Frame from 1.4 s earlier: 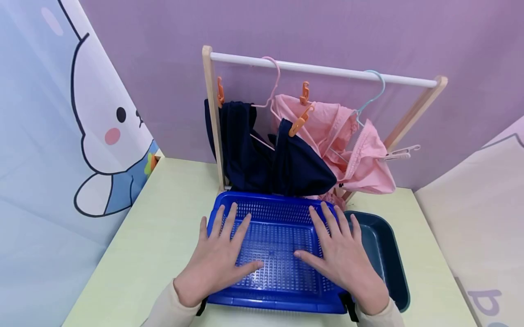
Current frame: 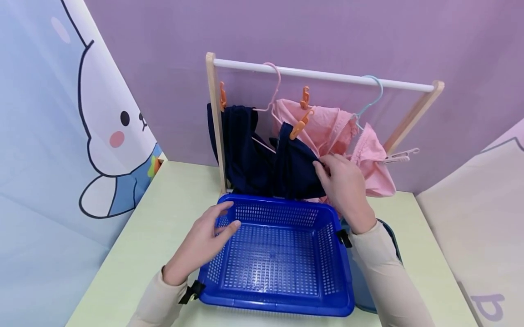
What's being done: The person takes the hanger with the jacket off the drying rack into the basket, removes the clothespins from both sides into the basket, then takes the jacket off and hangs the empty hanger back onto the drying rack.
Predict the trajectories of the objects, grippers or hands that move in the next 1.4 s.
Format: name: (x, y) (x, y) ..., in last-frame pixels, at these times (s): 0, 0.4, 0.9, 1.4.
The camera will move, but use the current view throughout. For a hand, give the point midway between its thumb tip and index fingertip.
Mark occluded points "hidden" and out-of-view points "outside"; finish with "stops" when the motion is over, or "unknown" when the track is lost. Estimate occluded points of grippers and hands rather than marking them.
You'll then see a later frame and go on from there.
navy jacket: (265, 163) (265, 164) (267, 162) (278, 159)
pink hanger: (270, 107) (271, 107) (272, 104) (302, 99)
orange clothespin: (300, 125) (300, 125) (306, 119) (339, 116)
orange clothespin: (223, 95) (223, 95) (223, 93) (238, 87)
right hand: (315, 162) (315, 164) (322, 156) (352, 159)

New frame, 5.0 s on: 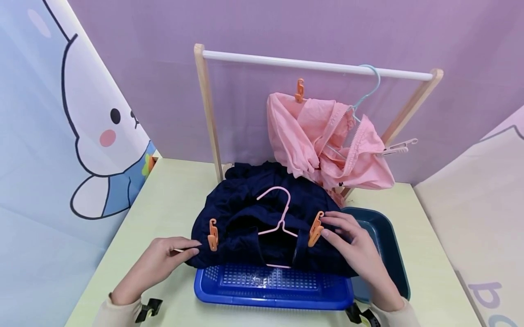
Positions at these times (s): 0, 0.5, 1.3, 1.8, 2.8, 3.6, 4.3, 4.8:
orange clothespin: (316, 230) (315, 229) (318, 228) (338, 223) (367, 220) (354, 235) hidden hidden
right hand: (321, 226) (318, 227) (323, 226) (344, 222) (365, 224) (366, 227) (338, 217) (281, 219)

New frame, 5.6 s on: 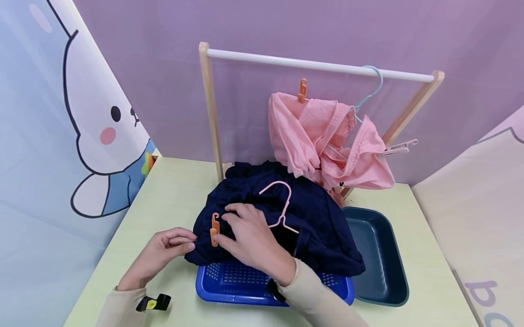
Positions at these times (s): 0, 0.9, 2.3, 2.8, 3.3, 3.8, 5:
orange clothespin: (215, 230) (214, 230) (292, 219) (332, 214) (362, 218) (364, 227) (358, 236)
right hand: (216, 228) (209, 232) (292, 227) (334, 219) (362, 220) (363, 231) (347, 234)

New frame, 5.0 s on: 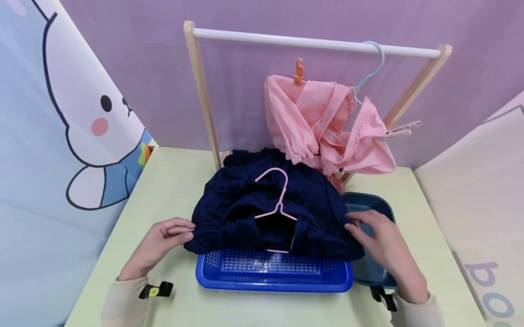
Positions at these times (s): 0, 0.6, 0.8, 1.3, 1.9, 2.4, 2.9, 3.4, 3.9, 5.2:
pink hanger: (278, 208) (278, 208) (278, 208) (278, 208) (278, 208) (279, 207) (277, 206) (266, 201) (245, 192) (237, 188)
left hand: (191, 232) (191, 233) (191, 232) (203, 233) (225, 227) (238, 215) (238, 215) (220, 213) (199, 208) (191, 203)
right hand: (346, 222) (324, 236) (323, 237) (322, 238) (321, 238) (321, 237) (317, 231) (305, 225) (313, 215) (351, 221)

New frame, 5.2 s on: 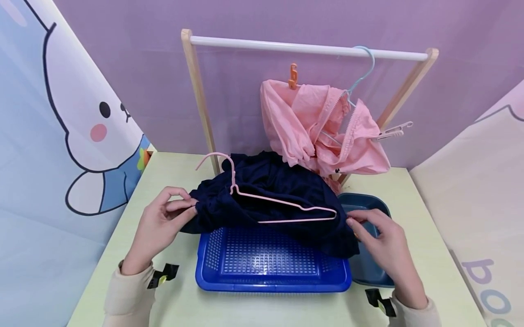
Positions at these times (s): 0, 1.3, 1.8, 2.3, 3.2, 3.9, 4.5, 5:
navy jacket: (270, 198) (266, 206) (264, 208) (271, 207) (274, 204) (266, 217) stops
pink hanger: (235, 190) (257, 198) (286, 201) (317, 207) (353, 211) (367, 202) (346, 180) (325, 145)
left hand: (190, 206) (208, 210) (238, 209) (267, 212) (273, 219) (227, 217) (199, 221) (200, 226)
right hand: (347, 220) (301, 209) (295, 209) (325, 214) (365, 218) (380, 211) (357, 186) (337, 153)

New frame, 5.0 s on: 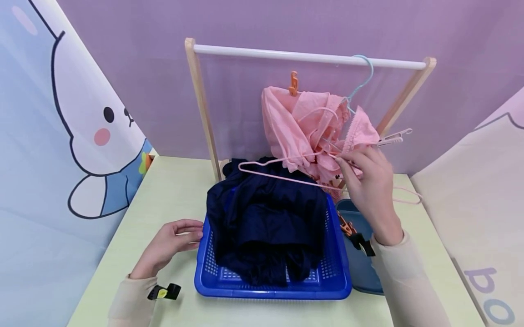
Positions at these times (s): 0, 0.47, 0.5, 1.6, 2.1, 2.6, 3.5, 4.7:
pink hanger: (324, 151) (308, 123) (308, 121) (268, 89) (262, 94) stops
right hand: (336, 158) (316, 128) (316, 127) (275, 100) (267, 105) (273, 120) (225, 190) (242, 198)

